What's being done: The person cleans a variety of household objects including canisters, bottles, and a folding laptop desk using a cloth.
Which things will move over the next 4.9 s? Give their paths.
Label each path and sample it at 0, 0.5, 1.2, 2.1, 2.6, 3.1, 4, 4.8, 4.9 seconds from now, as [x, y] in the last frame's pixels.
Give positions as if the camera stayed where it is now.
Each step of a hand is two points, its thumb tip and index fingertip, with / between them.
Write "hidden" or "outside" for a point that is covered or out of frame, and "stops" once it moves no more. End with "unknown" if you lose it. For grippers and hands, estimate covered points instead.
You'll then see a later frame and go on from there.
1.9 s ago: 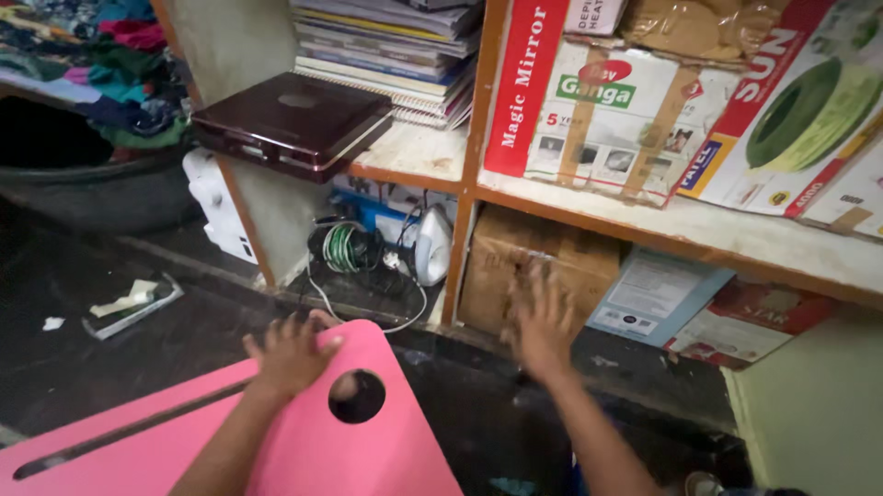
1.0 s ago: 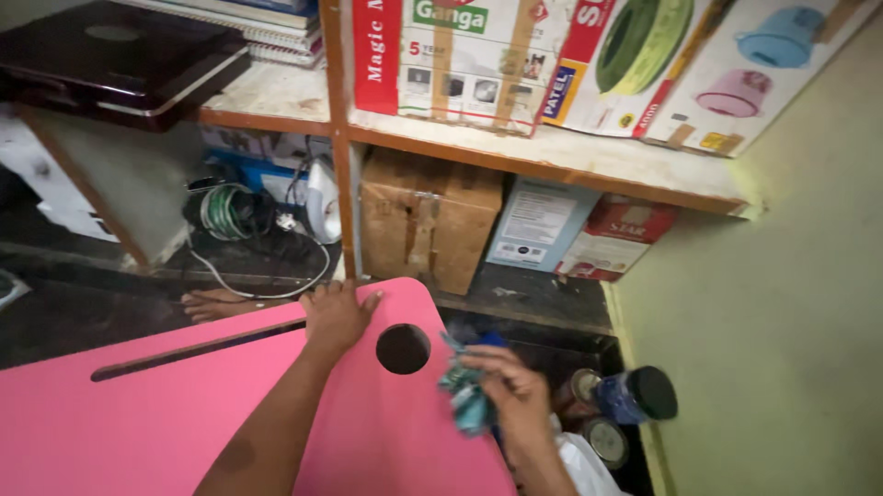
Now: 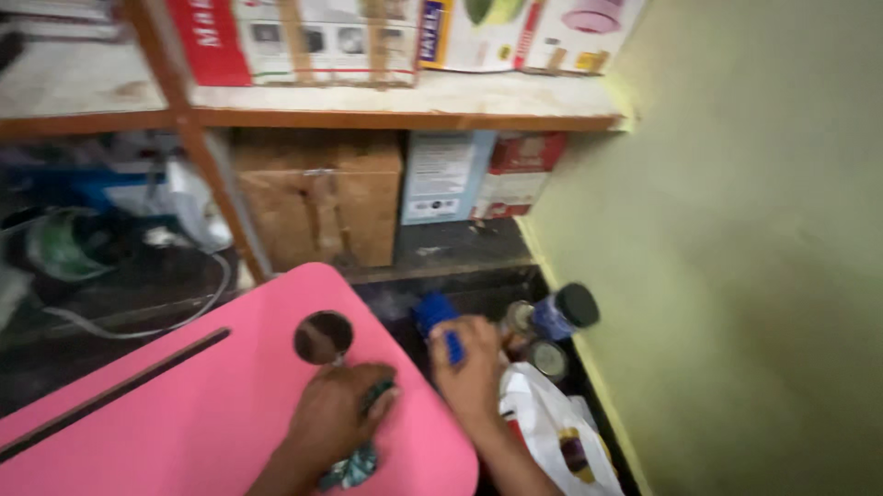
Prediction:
teal patterned cloth: [356, 448] [388, 427] [173, 457] [184, 452] [362, 354] [449, 358] [230, 463] [461, 394] [466, 388]
large red-orange paint can: [544, 361] [549, 355] [222, 406] [70, 495] stops
blue jar with black lid: [563, 311] [563, 311] [563, 311] [529, 285] [536, 281] [521, 283] [184, 366] [160, 376] [160, 376]
left hand: [393, 397]/[392, 375] [416, 374]/[408, 373] [181, 404]/[183, 369] [182, 402]/[184, 378] [371, 340]/[403, 294] [462, 330]/[459, 281] [236, 373]/[170, 324] [482, 359]/[486, 308] [481, 354]/[484, 301]
right hand: [439, 340]/[443, 336] [522, 355]/[564, 332] [229, 440]/[231, 367] [501, 313]/[525, 302] [515, 281]/[573, 267] [504, 277]/[531, 259] [244, 389]/[225, 321] [513, 338]/[514, 306] [510, 343]/[515, 309]

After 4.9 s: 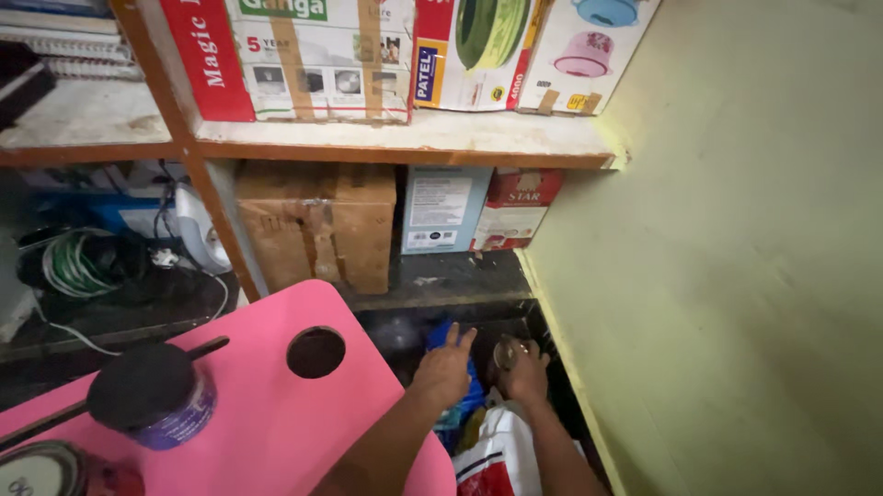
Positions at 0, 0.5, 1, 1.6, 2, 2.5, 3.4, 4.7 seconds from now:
teal patterned cloth: [450, 416] hidden hidden hidden hidden hidden hidden [85, 404]
large red-orange paint can: [62, 475] [62, 475] [62, 475] [62, 475] [62, 475] [62, 475] [62, 475] outside
small yellow-orange paint can: [506, 355] [397, 346] [145, 463] stops
purple canister with cream lid: hidden hidden hidden [561, 474] [548, 459] [526, 390] [227, 439] hidden
white and red plastic bag: [494, 455] [494, 455] [494, 455] outside outside outside outside hidden
left hand: [466, 382]/[471, 328] [419, 377]/[378, 298] [336, 438]/[346, 401] [453, 450]/[462, 428] [460, 462]/[457, 440] [449, 446]/[459, 400] [295, 450]/[288, 406] outside
right hand: [498, 371]/[504, 336] [389, 379]/[411, 293] [404, 395]/[389, 377] outside [548, 473]/[547, 442] [521, 412]/[521, 365] [427, 461]/[425, 446] [146, 417]/[139, 367]

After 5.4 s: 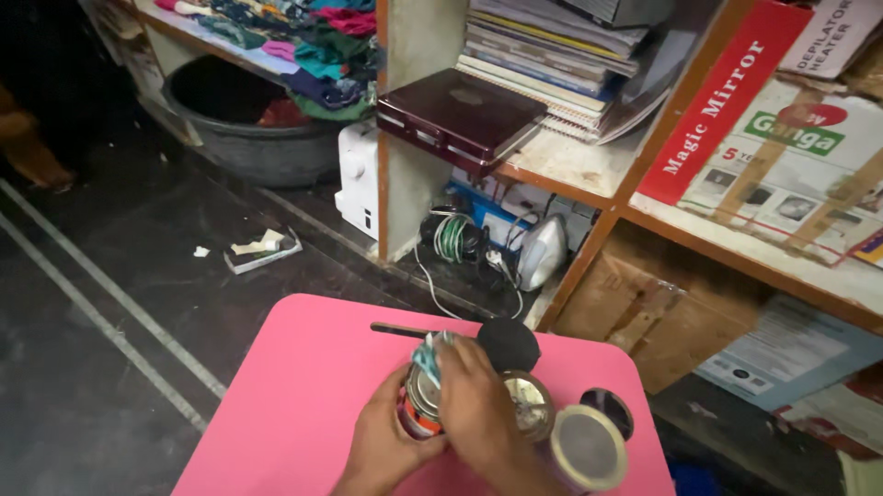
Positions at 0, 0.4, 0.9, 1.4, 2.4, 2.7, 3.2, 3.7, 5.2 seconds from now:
teal patterned cloth: [430, 358] [422, 389] [464, 405] [431, 400] [423, 416] [432, 430] [451, 446] stops
large red-orange paint can: [422, 402] [385, 374] [416, 403] [403, 402] [398, 370] [403, 370] [440, 350] [752, 439] [713, 391]
left hand: [446, 436]/[413, 361] [387, 383]/[381, 349] [364, 377]/[368, 335] [386, 377]/[382, 341] [353, 341]/[399, 334] [357, 342]/[404, 338] [464, 381]/[390, 292] outside/[651, 433] [476, 439]/[502, 366]
right hand: [447, 368]/[439, 338] [411, 421]/[428, 377] [476, 409]/[468, 373] [414, 425]/[431, 368] [440, 426]/[428, 391] [437, 442]/[433, 418] [488, 447]/[536, 382] [714, 437]/[838, 440] [473, 467]/[483, 447]

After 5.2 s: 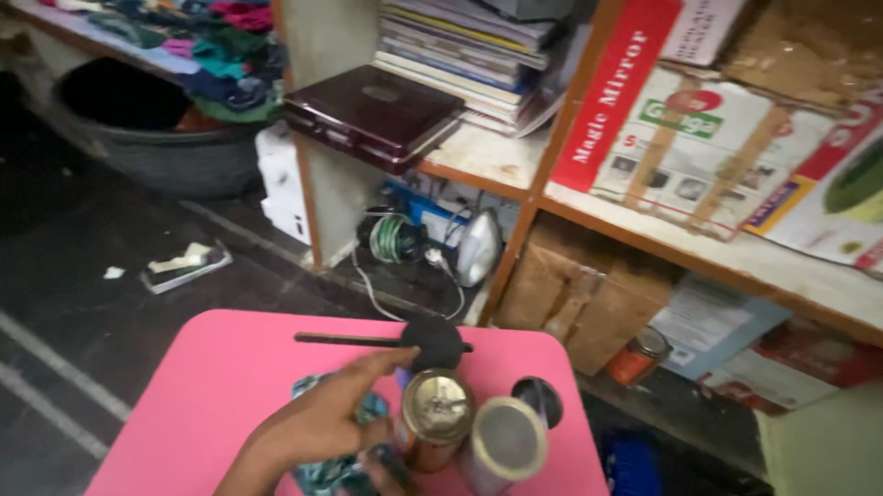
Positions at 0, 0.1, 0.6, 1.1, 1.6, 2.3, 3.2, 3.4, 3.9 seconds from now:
teal patterned cloth: [335, 444] [335, 444] [333, 441] [419, 381] [393, 385] [318, 386] [376, 405] [374, 410] [386, 394]
small yellow-orange paint can: [436, 417] [436, 417] [436, 417] [436, 417] [408, 421] [342, 380] [354, 386] [352, 384] [348, 379]
left hand: [391, 422]/[417, 347] [399, 449]/[422, 353] [323, 437]/[345, 397] [380, 470]/[392, 382] [438, 458]/[432, 400] [324, 362]/[348, 348] [356, 370]/[346, 338] [361, 368]/[345, 335] [349, 362]/[347, 338]
right hand: [398, 450]/[407, 429] [360, 471]/[369, 444] [337, 482]/[362, 425] [433, 424]/[437, 383] [420, 444]/[381, 422] [337, 427]/[339, 379] [405, 378]/[393, 352] stops

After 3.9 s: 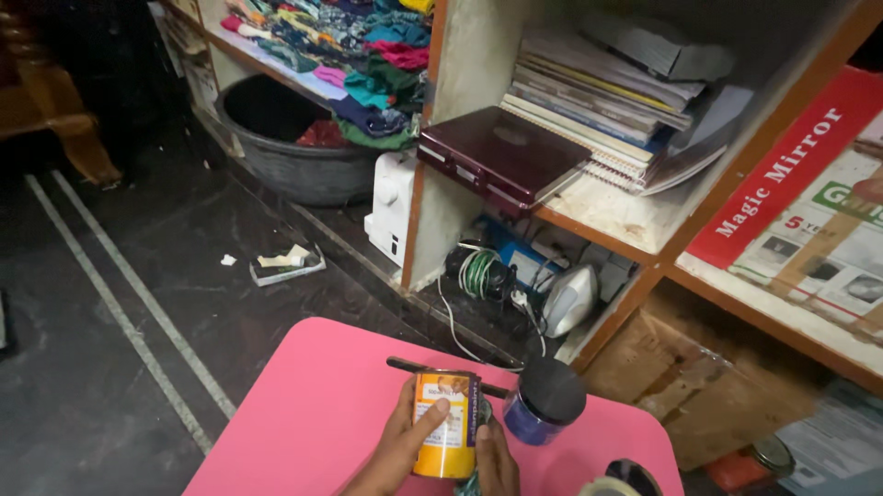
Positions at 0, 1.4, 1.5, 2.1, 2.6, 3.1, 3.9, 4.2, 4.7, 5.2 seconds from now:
teal patterned cloth: [479, 448] [456, 427] [467, 424] [470, 435] [489, 430] [461, 433] [473, 435] [451, 424] stops
small yellow-orange paint can: [446, 423] [445, 413] [444, 409] [442, 428] [447, 447] [437, 427] [430, 430] [418, 413] [432, 430] [429, 426]
left hand: [441, 403]/[437, 376] [438, 399]/[424, 371] [434, 402]/[431, 371] [455, 425]/[426, 362] [426, 395]/[434, 376] [435, 408]/[415, 365] [423, 411]/[435, 389] [412, 396]/[425, 378] [433, 410]/[429, 379] [422, 401]/[428, 369]
right hand: [488, 430]/[477, 403] [445, 461]/[457, 414] [439, 467]/[447, 418] [465, 459]/[494, 406] [490, 441]/[475, 407] [452, 471]/[462, 414] [469, 435]/[469, 402] [427, 473]/[435, 428] [454, 452]/[458, 410] [441, 463]/[450, 416]

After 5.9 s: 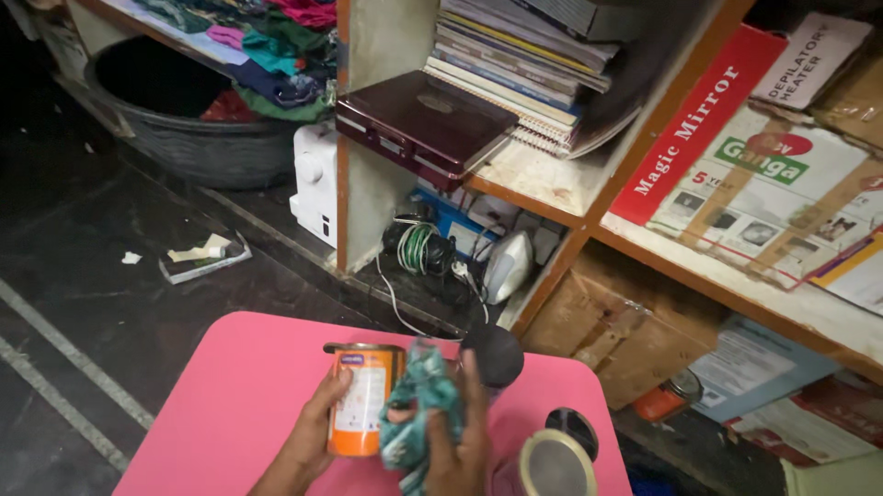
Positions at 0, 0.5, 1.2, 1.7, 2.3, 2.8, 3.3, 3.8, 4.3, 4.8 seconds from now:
teal patterned cloth: [418, 413] [397, 396] [397, 395] [379, 359] [346, 376] [343, 399] [355, 421] [417, 463] stops
small yellow-orange paint can: [363, 400] [356, 385] [363, 390] [351, 383] [319, 361] [326, 356] [327, 365] [449, 411] [790, 450] [723, 442]
left hand: [344, 371]/[378, 365] [345, 366]/[366, 348] [338, 358]/[345, 332] [332, 350]/[349, 332] [271, 338]/[319, 320] [275, 335]/[324, 318] [275, 341]/[320, 324] [452, 431]/[446, 339] outside/[672, 462] outside/[631, 465]
right hand: [430, 421]/[453, 369] [394, 362]/[385, 357] [396, 360]/[389, 341] [380, 348]/[370, 328] [355, 396]/[355, 360] [341, 414]/[348, 393] [358, 437]/[368, 401] [433, 468]/[515, 390] [742, 450]/[863, 462] [698, 434]/[763, 446]

